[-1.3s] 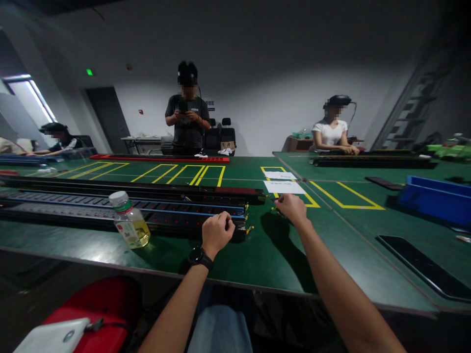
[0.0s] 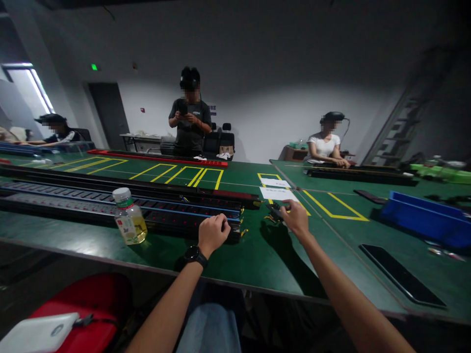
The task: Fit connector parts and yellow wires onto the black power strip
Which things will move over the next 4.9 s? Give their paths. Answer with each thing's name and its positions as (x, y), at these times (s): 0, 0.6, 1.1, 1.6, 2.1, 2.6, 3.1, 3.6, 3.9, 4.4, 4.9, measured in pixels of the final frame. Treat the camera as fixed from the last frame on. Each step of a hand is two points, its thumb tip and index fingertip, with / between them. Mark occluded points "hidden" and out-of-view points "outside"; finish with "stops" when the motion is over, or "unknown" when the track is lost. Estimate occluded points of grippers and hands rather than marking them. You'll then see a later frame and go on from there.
small green connector with yellow wire: (286, 207) (296, 226) (282, 225) stops
right hand: (283, 207)/(282, 203) (296, 226)/(298, 232) (282, 229)/(284, 234) stops

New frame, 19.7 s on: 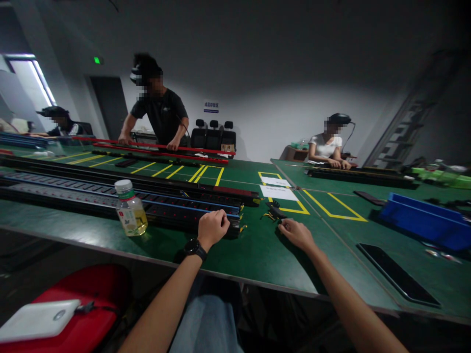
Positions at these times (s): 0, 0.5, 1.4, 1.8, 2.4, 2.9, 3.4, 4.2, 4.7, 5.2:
small green connector with yellow wire: (280, 222) (280, 222) (280, 222) (279, 222) (280, 221) (282, 224) (263, 209) (245, 218) stops
right hand: (280, 226)/(282, 231) (281, 226)/(282, 231) (280, 226)/(282, 231) (280, 226)/(282, 231) (279, 225)/(282, 232) (282, 229)/(280, 229) (265, 204)/(261, 205) (244, 214)/(244, 216) (241, 218)/(242, 222) (243, 214)/(245, 219)

